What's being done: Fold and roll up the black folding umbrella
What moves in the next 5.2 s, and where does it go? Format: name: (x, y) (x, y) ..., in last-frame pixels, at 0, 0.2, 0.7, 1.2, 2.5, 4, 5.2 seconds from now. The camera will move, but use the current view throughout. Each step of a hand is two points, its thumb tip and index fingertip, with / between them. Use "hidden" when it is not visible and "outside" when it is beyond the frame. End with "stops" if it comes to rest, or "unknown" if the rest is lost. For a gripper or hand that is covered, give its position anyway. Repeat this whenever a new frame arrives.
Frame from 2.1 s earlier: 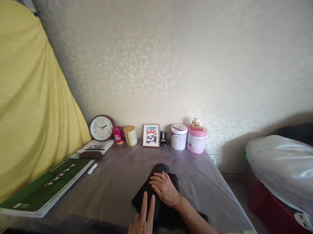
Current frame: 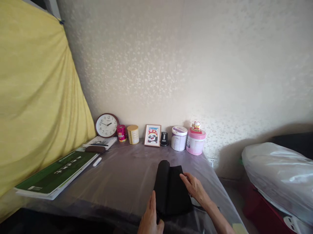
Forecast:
left hand: (157, 223)/(153, 191) (157, 224)/(153, 191) (158, 226)/(155, 193) (158, 221)/(157, 194) (156, 224)/(158, 191) (156, 221)/(154, 199) (158, 217)/(158, 190)
right hand: (182, 175)/(181, 177) (178, 176)/(178, 177) (159, 173)/(160, 169) (156, 175)/(154, 179) (186, 176)/(184, 180) (156, 176)/(155, 180) (162, 162)/(160, 160)

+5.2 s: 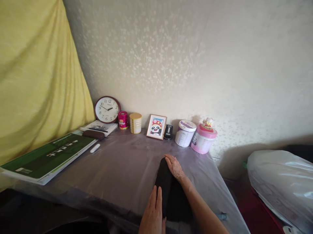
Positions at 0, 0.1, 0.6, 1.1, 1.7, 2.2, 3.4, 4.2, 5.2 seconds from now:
black folding umbrella: (169, 190) (170, 190) (170, 189) (168, 188) (167, 189) (167, 188) (167, 187) (163, 187) (163, 185)
left hand: (159, 219)/(160, 188) (160, 219)/(160, 188) (159, 225)/(157, 188) (157, 226)/(157, 188) (155, 221)/(157, 186) (157, 222)/(158, 191) (158, 218)/(158, 190) (155, 216)/(153, 189) (154, 219)/(157, 190)
right hand: (167, 158)/(164, 156) (174, 158)/(172, 156) (184, 179)/(183, 179) (169, 172)/(169, 169) (158, 176)/(156, 175) (159, 184)/(153, 183) (180, 177)/(179, 176) (161, 176)/(162, 170) (157, 180)/(152, 180)

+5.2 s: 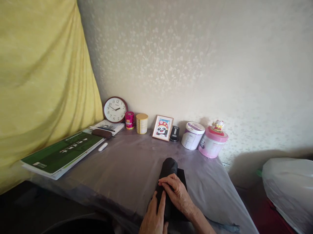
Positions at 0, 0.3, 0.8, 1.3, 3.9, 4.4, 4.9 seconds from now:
black folding umbrella: (169, 189) (170, 190) (171, 190) (171, 190) (166, 182) (169, 187) (169, 187)
right hand: (164, 183)/(158, 183) (163, 175)/(158, 176) (176, 160)/(173, 159) (183, 181)/(182, 180) (162, 167)/(158, 173) (177, 158)/(174, 158) (179, 178)/(178, 177)

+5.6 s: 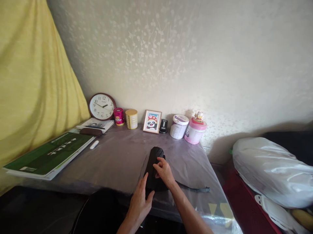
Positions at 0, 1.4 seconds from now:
right hand: (155, 164)/(156, 159) (162, 163)/(161, 159)

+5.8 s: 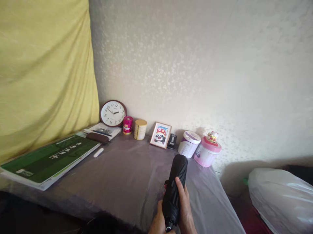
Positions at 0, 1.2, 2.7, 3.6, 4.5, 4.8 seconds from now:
black folding umbrella: (175, 190) (179, 199) (177, 201) (166, 198) (166, 199) (164, 199)
right hand: (178, 179)/(172, 181) (181, 184)/(177, 184) (179, 187)/(174, 186) (171, 197)/(171, 191) (165, 193)/(163, 193) (170, 183)/(168, 183)

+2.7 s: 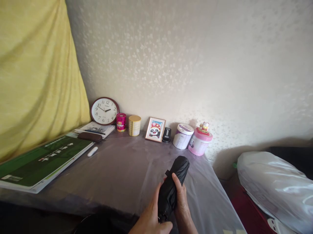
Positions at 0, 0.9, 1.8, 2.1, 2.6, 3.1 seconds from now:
black folding umbrella: (173, 187) (163, 186) (163, 187) stops
left hand: (165, 221)/(162, 181) (153, 208)/(160, 184) (153, 209)/(159, 189) (153, 212)/(154, 188) (145, 221)/(151, 188) (143, 222)/(152, 190)
right hand: (174, 174)/(169, 175) (167, 184)/(167, 180) (161, 182)/(160, 182) (166, 173)/(164, 173) (159, 181)/(154, 177) (183, 189)/(180, 186)

